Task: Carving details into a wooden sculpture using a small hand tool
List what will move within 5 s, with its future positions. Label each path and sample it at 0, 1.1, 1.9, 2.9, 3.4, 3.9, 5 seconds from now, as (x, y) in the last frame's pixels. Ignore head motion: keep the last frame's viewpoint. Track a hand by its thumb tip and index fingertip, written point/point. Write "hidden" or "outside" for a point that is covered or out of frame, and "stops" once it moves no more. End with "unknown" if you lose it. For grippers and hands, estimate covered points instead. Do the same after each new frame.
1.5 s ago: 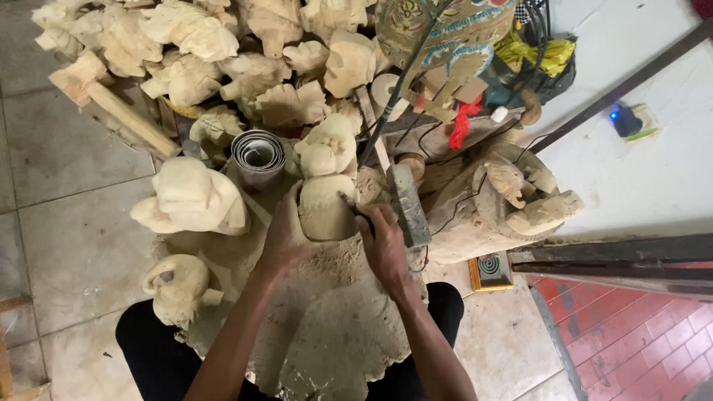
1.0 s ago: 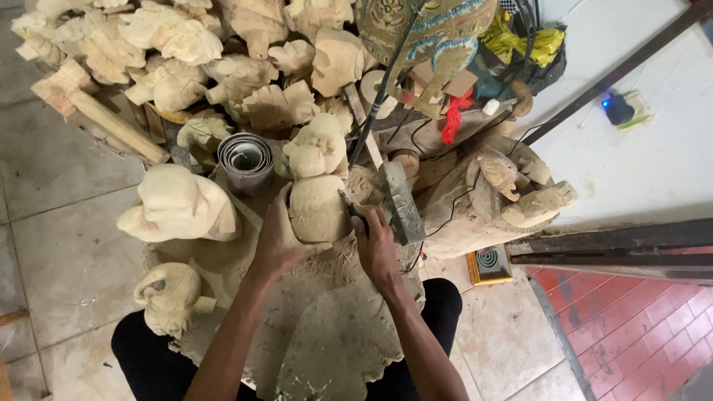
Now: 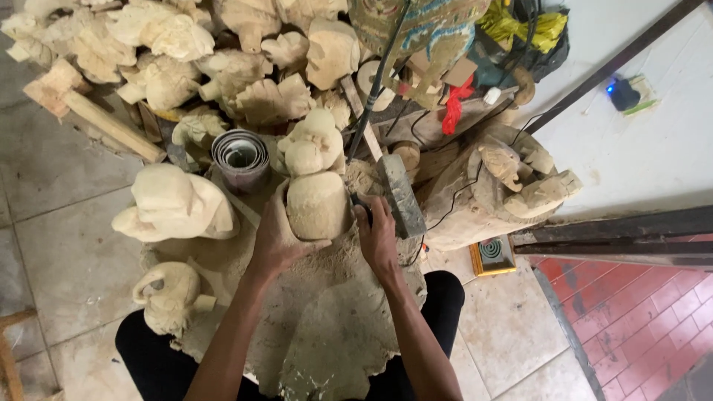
right hand: (361, 204)/(359, 195) (354, 204)/(356, 199) (355, 206)/(356, 201) (356, 205)/(356, 199) (354, 215)/(356, 202) (349, 216)/(350, 207) (347, 212)/(350, 207)

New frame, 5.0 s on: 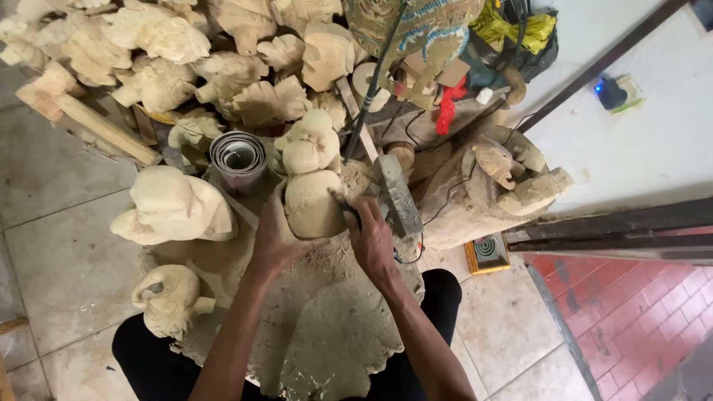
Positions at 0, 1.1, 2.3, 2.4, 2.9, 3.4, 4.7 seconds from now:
small corded rotary carving tool: (351, 213) (346, 218) (345, 215) (339, 223) (338, 225) (342, 221) (356, 208)
right hand: (346, 212)/(348, 207) (336, 217)/(337, 213) (333, 213)/(334, 207) (326, 220)/(324, 212) (324, 224)/(325, 220) (333, 218)/(333, 214) (353, 206)/(356, 212)

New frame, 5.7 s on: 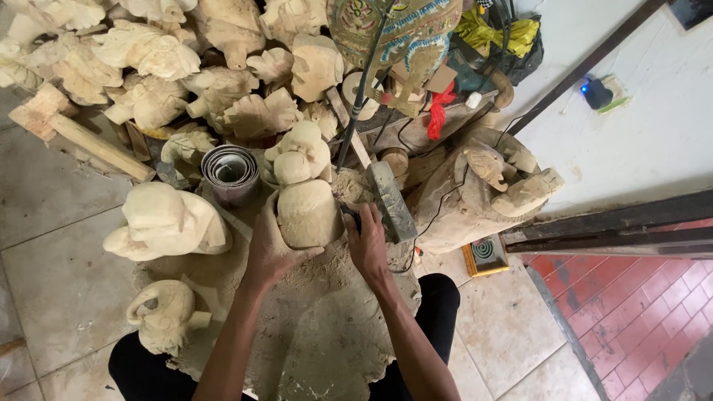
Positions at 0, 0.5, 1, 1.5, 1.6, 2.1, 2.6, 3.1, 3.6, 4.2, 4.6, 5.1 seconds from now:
small corded rotary carving tool: (351, 216) (350, 220) (348, 221) (349, 223) (351, 222) (342, 227) (348, 220) (349, 220) (342, 230) (338, 236) (345, 222) (343, 222)
right hand: (348, 212)/(349, 209) (347, 215)/(347, 213) (346, 218)/(345, 214) (340, 225)/(344, 222) (348, 218)/(347, 216) (335, 229)/(338, 226) (345, 218)/(345, 214) (341, 221)/(342, 215) (334, 231)/(335, 226) (329, 236)/(328, 229) (340, 220)/(342, 217) (335, 226)/(335, 223)

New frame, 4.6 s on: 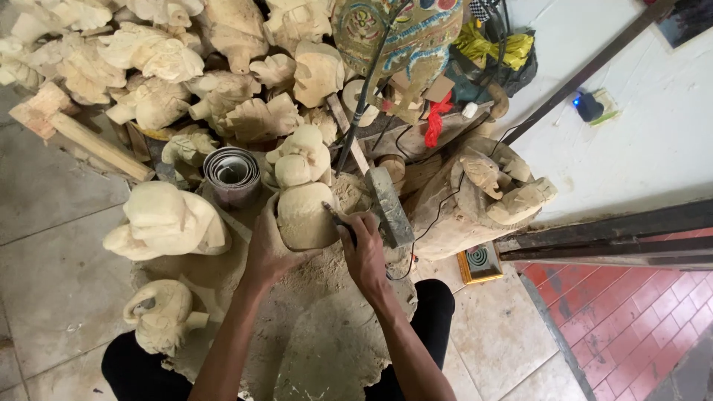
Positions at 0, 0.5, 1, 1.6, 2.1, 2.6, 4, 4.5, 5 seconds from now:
small corded rotary carving tool: (344, 225) (342, 225) (339, 223) (333, 232) (334, 235) (337, 230) (338, 230) (329, 230) (334, 212)
right hand: (339, 223)/(342, 219) (334, 228)/(334, 226) (333, 226)/(334, 222) (326, 235)/(325, 228) (320, 237)/(318, 233) (325, 232)/(323, 226) (325, 230)/(323, 226) (318, 233)/(318, 227) (316, 219)/(314, 221)

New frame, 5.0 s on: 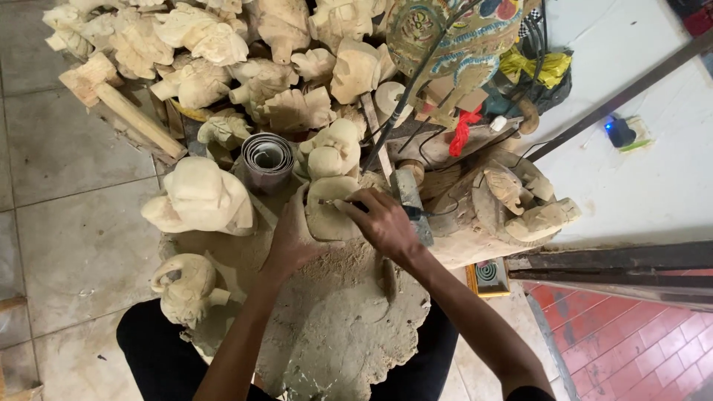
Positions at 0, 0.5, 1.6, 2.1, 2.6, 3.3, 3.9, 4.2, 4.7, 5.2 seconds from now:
small corded rotary carving tool: (365, 208) (366, 211) (366, 208) (360, 208) (361, 208) (359, 196) (358, 196) (358, 197) (362, 208) (366, 215)
right hand: (347, 212)/(344, 214) (350, 211)/(346, 215) (347, 208)/(345, 215) (339, 205)/(336, 212) (341, 205)/(334, 211) (331, 197)/(330, 198) (329, 202)/(326, 201) (329, 204)/(326, 205) (337, 212)/(333, 214) (349, 216)/(347, 217)

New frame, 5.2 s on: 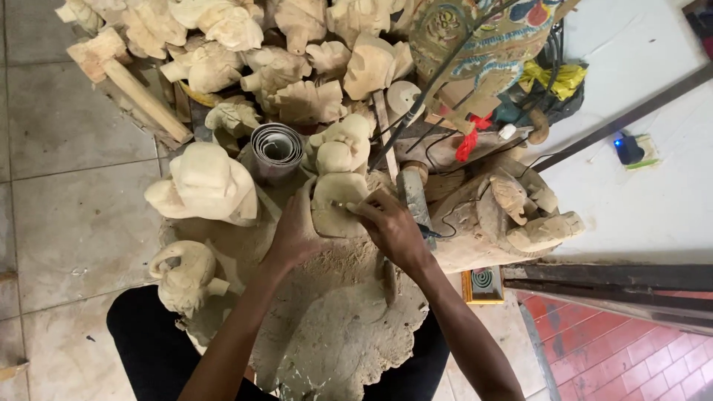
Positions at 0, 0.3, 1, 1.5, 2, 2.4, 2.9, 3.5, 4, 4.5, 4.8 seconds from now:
small corded rotary carving tool: (373, 216) (374, 217) (377, 224) (381, 222) (382, 222) (382, 223) (376, 233) (378, 228) (380, 222) stops
right hand: (356, 216)/(354, 217) (357, 220)/(354, 220) (370, 223)/(365, 220) (377, 216)/(374, 212) (377, 214)/(379, 211) (378, 214)/(378, 213) (367, 224)/(369, 223) (375, 221)/(374, 219) (373, 218)/(374, 214) (377, 216)/(378, 217) (375, 216)/(383, 209)

